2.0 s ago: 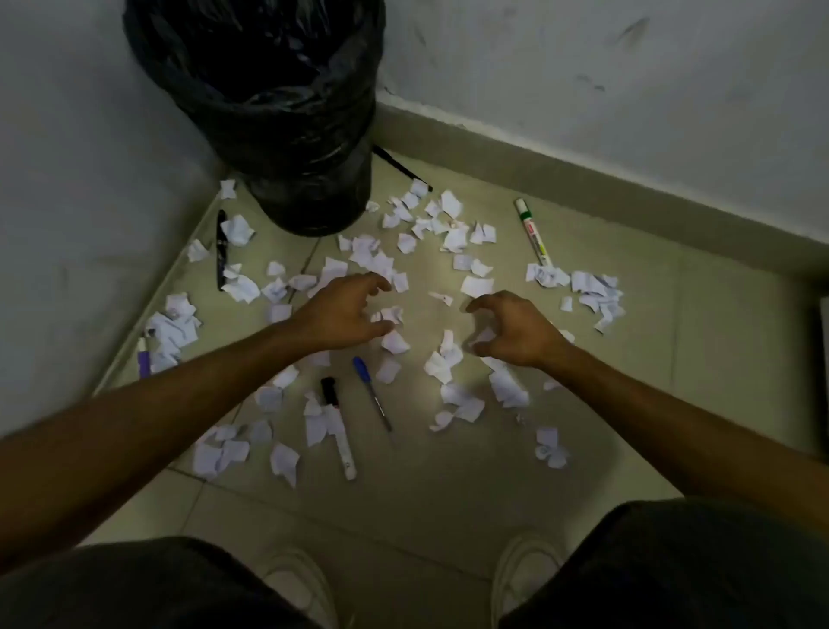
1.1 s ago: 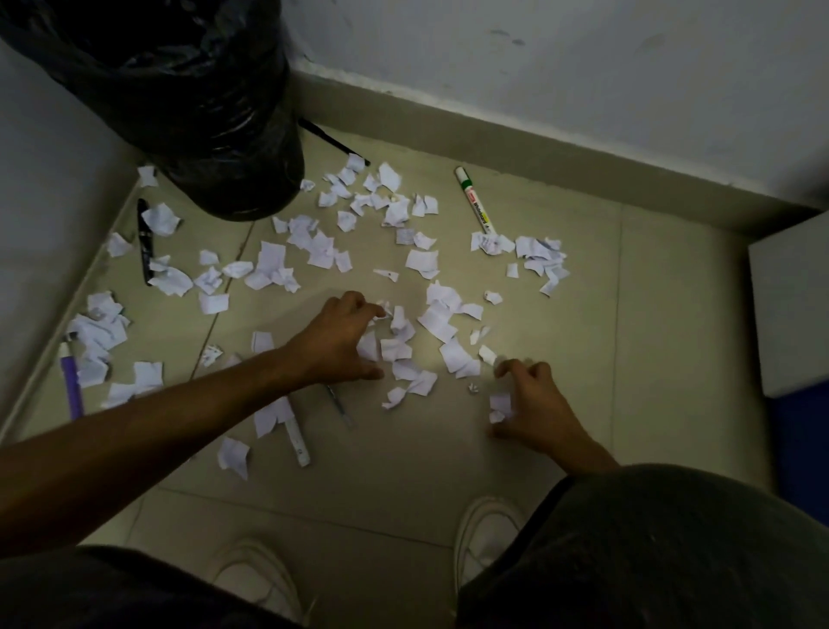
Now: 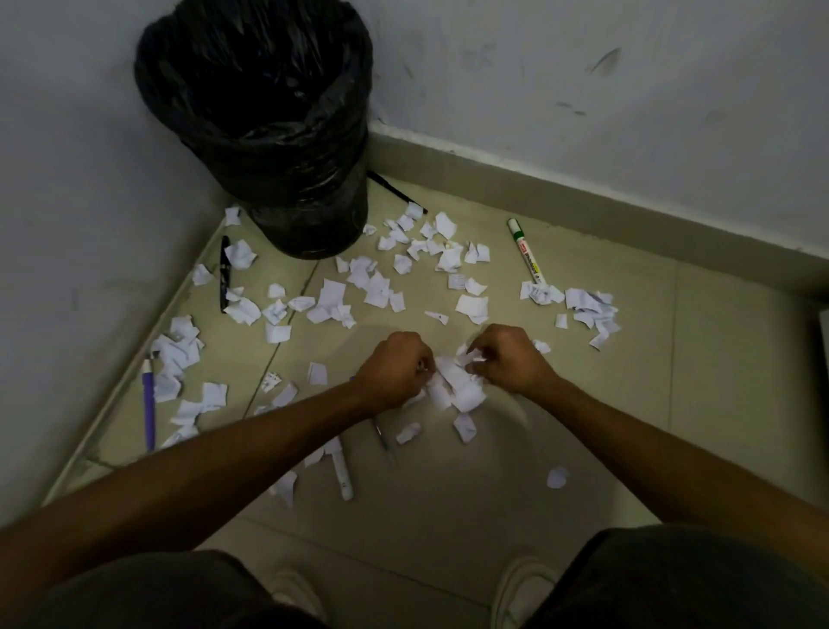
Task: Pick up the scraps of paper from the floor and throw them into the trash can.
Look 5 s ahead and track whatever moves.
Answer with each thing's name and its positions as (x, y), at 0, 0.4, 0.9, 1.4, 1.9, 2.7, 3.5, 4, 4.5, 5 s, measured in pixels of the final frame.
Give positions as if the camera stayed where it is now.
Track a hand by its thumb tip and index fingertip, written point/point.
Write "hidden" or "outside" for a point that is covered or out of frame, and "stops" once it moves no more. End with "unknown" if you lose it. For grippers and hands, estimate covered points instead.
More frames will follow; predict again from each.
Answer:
white paper scraps: (453, 376) (413, 230) (277, 31) (284, 121) (422, 382) (417, 379) (416, 357) (416, 357) (547, 322) (481, 342)
left hand: (431, 369)/(431, 366) (397, 238)/(397, 230) (247, 56)/(245, 51) (229, 28)/(234, 14) (327, 473)/(309, 388) (312, 447)/(305, 428) (332, 390)/(343, 362) (342, 375)/(351, 352) (343, 371)/(356, 351) (327, 376)/(340, 355)
right hand: (470, 371)/(476, 360) (423, 233)/(430, 226) (294, 46)/(302, 33) (300, 59)/(274, 18) (425, 424)/(411, 351) (432, 416)/(428, 399) (534, 457)/(529, 439) (491, 385)/(500, 346) (535, 344)/(537, 322) (495, 336)/(501, 317)

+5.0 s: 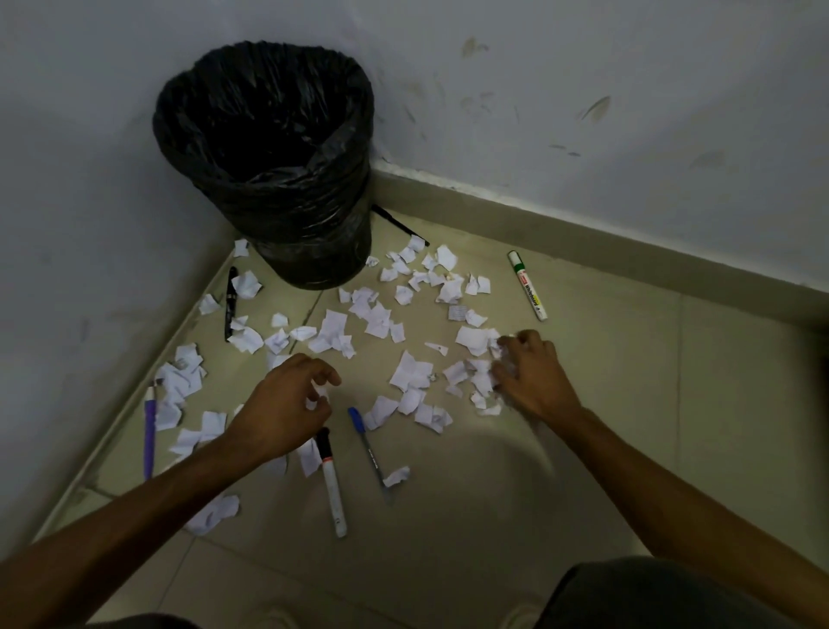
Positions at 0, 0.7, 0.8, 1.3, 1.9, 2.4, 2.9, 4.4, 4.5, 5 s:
white paper scraps: (479, 374) (431, 388) (417, 388) (393, 379) (390, 382) (388, 378) (388, 374) (360, 362) (354, 360) (354, 327)
white marker with black cap: (332, 482) (332, 482) (332, 482) (332, 482) (332, 482) (329, 462) (340, 486) (343, 495) stops
left hand: (323, 407)/(337, 386) (193, 507)/(165, 489) (215, 521)/(193, 505) (196, 529)/(178, 491) (286, 444)/(277, 413) (303, 446)/(306, 423) (305, 441)/(307, 417) (331, 406)/(304, 333) (337, 400)/(320, 333) (329, 337)/(322, 335)
right hand: (495, 368)/(501, 347) (461, 423)/(462, 375) (446, 417)/(438, 380) (441, 398)/(440, 353) (398, 486)/(388, 460) (368, 471)/(354, 448) (352, 548)/(338, 522) (400, 395)/(401, 317) (389, 391)/(381, 326) (383, 326)/(388, 325)

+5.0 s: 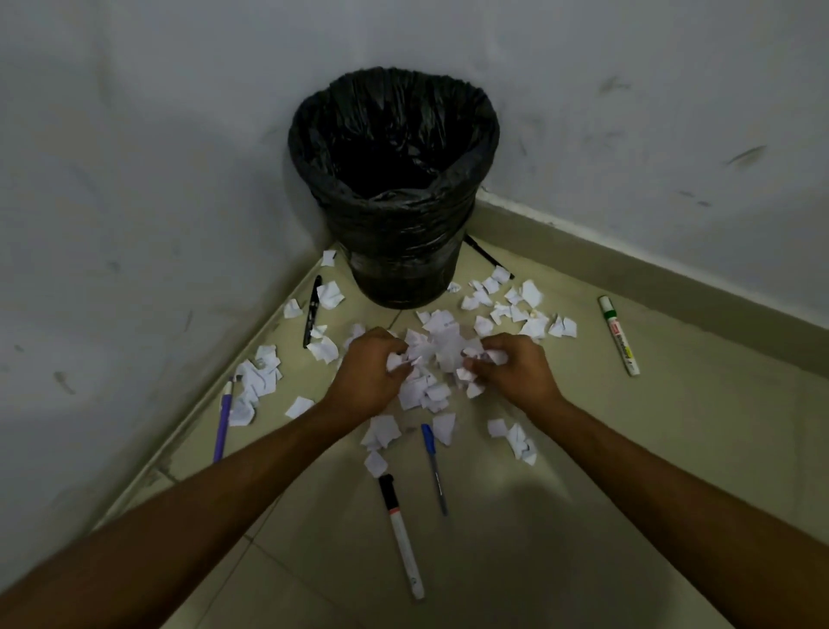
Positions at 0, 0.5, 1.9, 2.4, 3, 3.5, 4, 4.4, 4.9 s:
white paper scraps: (440, 357) (422, 94) (413, 387) (332, 402) (414, 375) (357, 355) (411, 375) (428, 365) (422, 378)
left hand: (410, 362)/(402, 359) (398, 106)/(383, 107) (317, 432)/(311, 385) (322, 420)/(319, 384) (298, 324)/(297, 307) (351, 335)/(345, 292) (355, 300)/(348, 278) (377, 373)/(373, 343) (391, 400)/(372, 356)
right hand: (469, 360)/(473, 359) (450, 99)/(455, 86) (432, 376)/(428, 364) (439, 382)/(435, 371) (438, 376)/(432, 368) (431, 366)/(423, 359) (461, 346)/(453, 339) (464, 316)/(466, 292) (465, 322)/(471, 304)

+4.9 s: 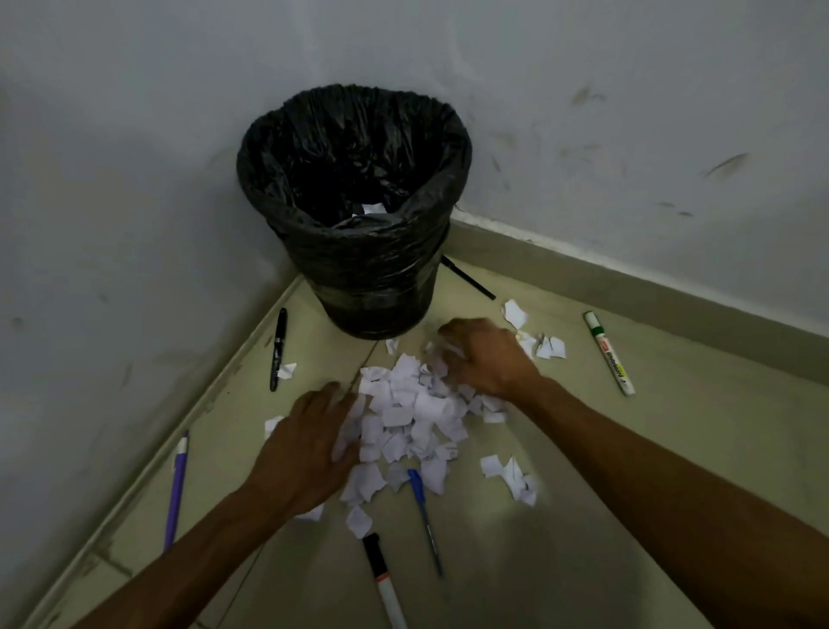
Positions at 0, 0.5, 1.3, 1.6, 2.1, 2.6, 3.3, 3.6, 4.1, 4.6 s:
white paper scraps: (404, 415) (399, 417) (385, 361) (345, 188) (341, 168) (397, 441) (408, 430) (409, 397) (410, 392) (405, 268)
left hand: (371, 447)/(347, 394) (383, 453)/(378, 392) (340, 367)/(342, 349) (320, 173)/(304, 145) (312, 158)/(331, 156) (298, 277)/(287, 252) (386, 495)/(367, 411) (385, 434)/(379, 371) (398, 405)/(393, 400) (370, 265)/(365, 255)
right hand: (447, 350)/(452, 328) (416, 469)/(413, 386) (421, 354)/(427, 345) (393, 179)/(413, 165) (373, 168)/(347, 150) (450, 292)/(445, 273) (437, 488)/(438, 408) (440, 431)/(433, 366) (417, 422)/(416, 388) (428, 263)/(428, 242)

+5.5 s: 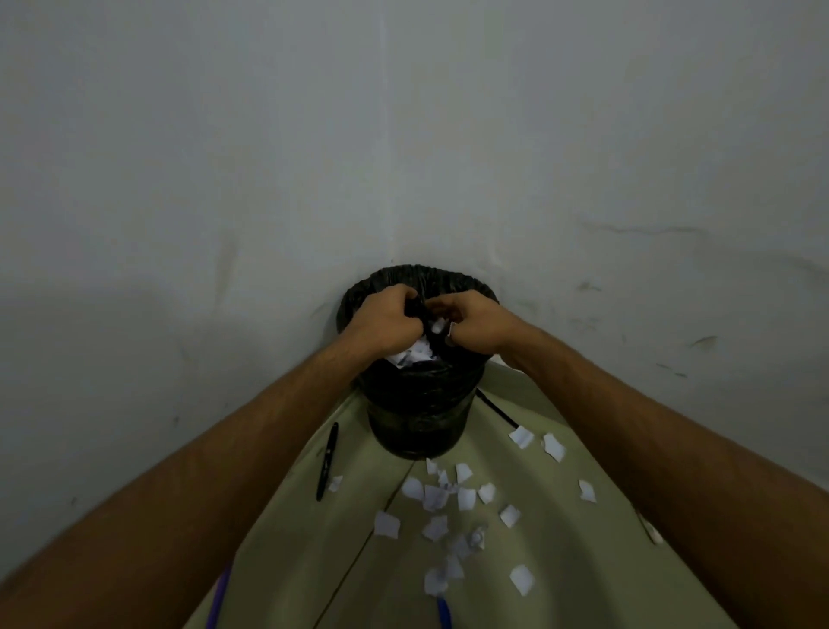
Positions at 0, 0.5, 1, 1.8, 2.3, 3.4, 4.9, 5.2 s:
white paper scraps: (421, 340) (450, 506) (450, 506) (461, 524) (470, 522) (466, 540) (475, 521) (472, 431)
left hand: (412, 321)/(413, 292) (426, 336)/(425, 315) (382, 322)/(407, 301) (443, 557)/(448, 528) (455, 530)/(449, 494) (428, 588)/(440, 532) (464, 530)/(459, 533) (451, 436)/(452, 436)
right hand: (454, 327)/(429, 304) (466, 339)/(468, 314) (437, 325)/(423, 306) (534, 514)/(531, 487) (500, 487)/(503, 461) (506, 623)/(495, 533) (472, 527)/(483, 529) (474, 444)/(480, 444)

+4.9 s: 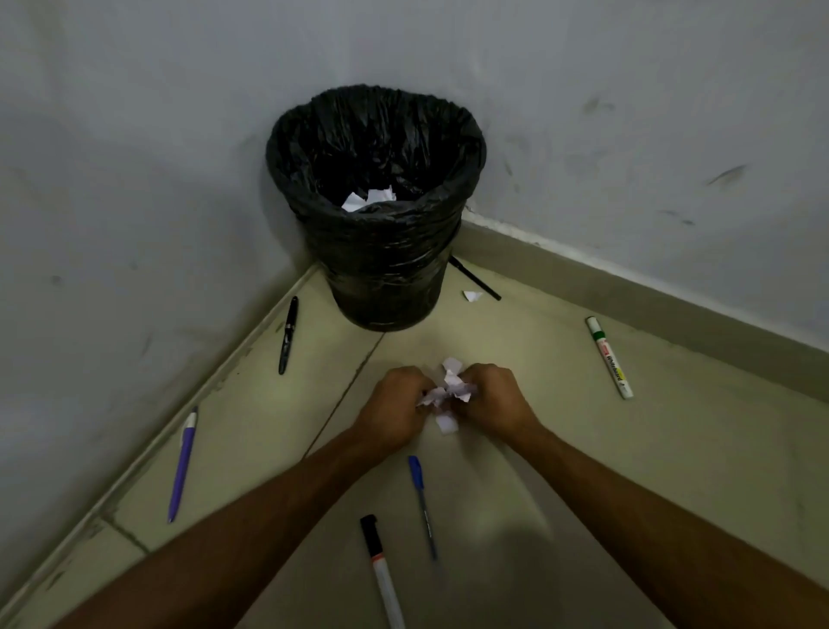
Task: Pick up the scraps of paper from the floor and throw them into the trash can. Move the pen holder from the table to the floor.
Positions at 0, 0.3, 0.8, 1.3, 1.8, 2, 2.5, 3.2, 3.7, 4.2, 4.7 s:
white paper scraps: (448, 389) (444, 293) (388, 179) (372, 204) (372, 204) (454, 374) (452, 332) (381, 168) (387, 156) stops
left hand: (435, 396)/(431, 400) (417, 294)/(419, 295) (363, 165)/(376, 152) (452, 285)/(439, 290) (461, 397)/(459, 360) (461, 377)/(450, 377) (455, 326)/(447, 334) (348, 146)/(342, 173) outside unknown
right hand: (444, 393)/(456, 395) (445, 305)/(453, 305) (408, 188)/(403, 159) (476, 257)/(477, 266) (466, 326)/(464, 296) (470, 315)/(464, 302) (488, 359)/(475, 354) (411, 159)/(397, 142) outside unknown

